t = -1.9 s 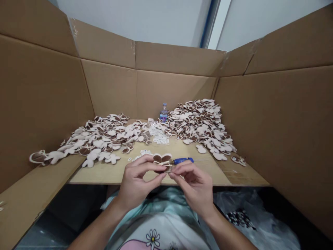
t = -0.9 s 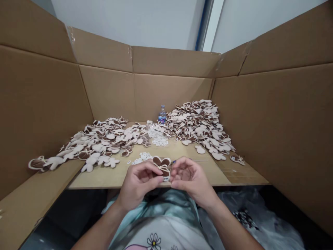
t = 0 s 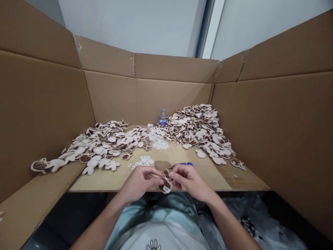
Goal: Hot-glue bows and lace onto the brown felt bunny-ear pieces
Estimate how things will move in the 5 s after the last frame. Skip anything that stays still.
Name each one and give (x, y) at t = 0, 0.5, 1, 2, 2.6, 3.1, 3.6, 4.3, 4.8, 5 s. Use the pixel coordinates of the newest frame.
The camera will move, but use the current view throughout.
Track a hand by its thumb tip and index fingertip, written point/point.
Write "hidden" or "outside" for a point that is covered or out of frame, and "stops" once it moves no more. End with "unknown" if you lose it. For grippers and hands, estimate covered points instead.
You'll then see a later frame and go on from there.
blue hot glue gun: (185, 165) (187, 170) (184, 167) (176, 158) (175, 159) (175, 159) (176, 158) (177, 157) (185, 158) (185, 165)
brown felt bunny piece with bow: (104, 163) (105, 163) (103, 165) (140, 161) (141, 162) (141, 163) (141, 163) (141, 163) (140, 160) (136, 157)
left hand: (163, 180)/(162, 178) (115, 165)/(111, 159) (107, 167)/(113, 161) (148, 164)/(149, 164) (150, 166)/(155, 162) (151, 168)/(155, 163) (151, 168)/(154, 163) (150, 168)/(154, 162) (147, 165)/(150, 161) (142, 160)/(145, 155)
right hand: (169, 175)/(172, 182) (189, 167)/(189, 170) unknown

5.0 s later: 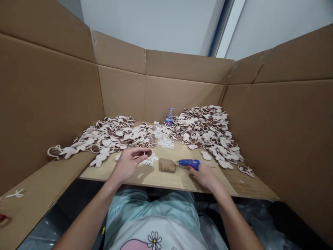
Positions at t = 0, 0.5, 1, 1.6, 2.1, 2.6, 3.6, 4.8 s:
blue hot glue gun: (191, 164) (186, 169) (183, 169) stops
brown felt bunny piece with bow: (146, 151) (139, 151) (138, 151) (138, 151) (138, 151) (139, 151) (160, 160) (166, 167)
left hand: (149, 155)/(151, 151) (143, 155)/(145, 150) (141, 155)/(144, 150) (141, 156)/(144, 151) (141, 155)/(144, 151) (142, 156)/(145, 151) (165, 171)/(167, 162) (169, 176)/(172, 173)
right hand: (192, 169)/(195, 175) (186, 166)/(185, 166) (149, 155)/(150, 151) (150, 157)/(150, 154) (151, 156)/(151, 153) (150, 152)/(149, 150) (176, 171)/(181, 175) (178, 181)/(182, 183)

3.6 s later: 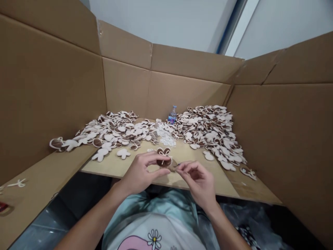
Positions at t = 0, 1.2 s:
brown felt bunny piece with bow: (164, 158) (170, 166)
left hand: (170, 170)/(171, 160) (173, 175)/(177, 172)
right hand: (180, 170)/(185, 174) (183, 180)/(187, 182)

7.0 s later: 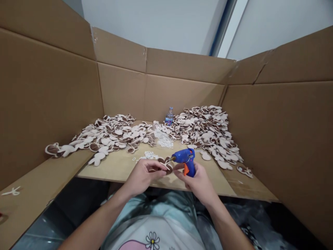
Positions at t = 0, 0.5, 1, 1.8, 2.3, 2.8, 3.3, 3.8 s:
blue hot glue gun: (186, 158) (188, 160) (185, 157) (185, 157) (185, 157) (186, 157) (188, 155) (189, 165)
brown felt bunny piece with bow: (164, 166) (171, 171) (167, 167) (154, 157) (154, 158) (154, 157) (153, 156) (144, 149)
left hand: (168, 173)/(168, 171) (173, 177)/(172, 173) (172, 177)/(171, 169) (162, 166)/(161, 156) (162, 166)/(161, 157) (162, 166)/(160, 156) (161, 165)/(159, 156) (150, 156)/(149, 147)
right hand: (175, 170)/(177, 168) (175, 174)/(182, 173) (173, 172)/(178, 168) (182, 166)/(184, 169) (184, 167)/(189, 172) (185, 166)/(190, 172) (188, 165)/(192, 169) (190, 170)/(194, 175)

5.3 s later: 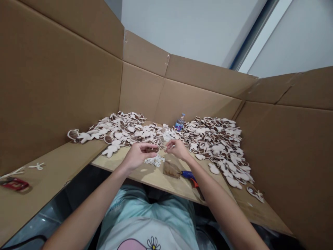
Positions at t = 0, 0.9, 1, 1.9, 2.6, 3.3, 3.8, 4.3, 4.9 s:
blue hot glue gun: (189, 176) (189, 176) (189, 176) (189, 176) (189, 176) (189, 176) (197, 177) (200, 169) (203, 160)
brown felt bunny piece with bow: (152, 149) (176, 163) (176, 164) (180, 171) (180, 179) (185, 182) hidden hidden hidden
brown felt bunny piece with bow: (148, 147) (148, 147) (148, 147) (148, 147) (148, 147) (148, 147) (146, 146) (143, 146) (156, 149)
small white lace trim: hidden (190, 175) (189, 176) (185, 181) (184, 187) (183, 188) hidden hidden hidden
left hand: (159, 155)/(159, 149) (182, 179)/(183, 168) (183, 182)/(184, 170) (185, 184)/(188, 179) (187, 198)/(183, 191) (179, 199)/(183, 187) (147, 152)/(149, 147) (144, 150)/(144, 145) (158, 149)/(153, 146)
right hand: (163, 149)/(165, 147) (194, 179)/(199, 178) (192, 182)/(198, 183) (190, 185)/(197, 185) (192, 185)/(184, 178) (193, 169)/(189, 178) (199, 178)/(200, 178) unknown

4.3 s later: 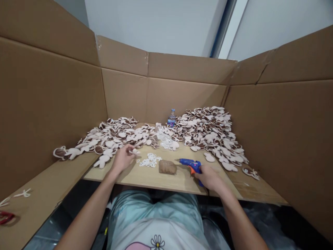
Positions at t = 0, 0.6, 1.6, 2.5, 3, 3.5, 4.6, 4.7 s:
blue hot glue gun: (192, 163) (194, 153) (214, 146) (204, 148) (203, 147) (197, 150) (190, 156) (189, 157)
brown felt bunny piece with bow: (134, 151) (145, 152) hidden hidden (195, 193) (158, 159) (160, 156) (160, 156)
left hand: (136, 154)/(136, 150) (148, 151)/(144, 149) outside/(207, 247) unknown

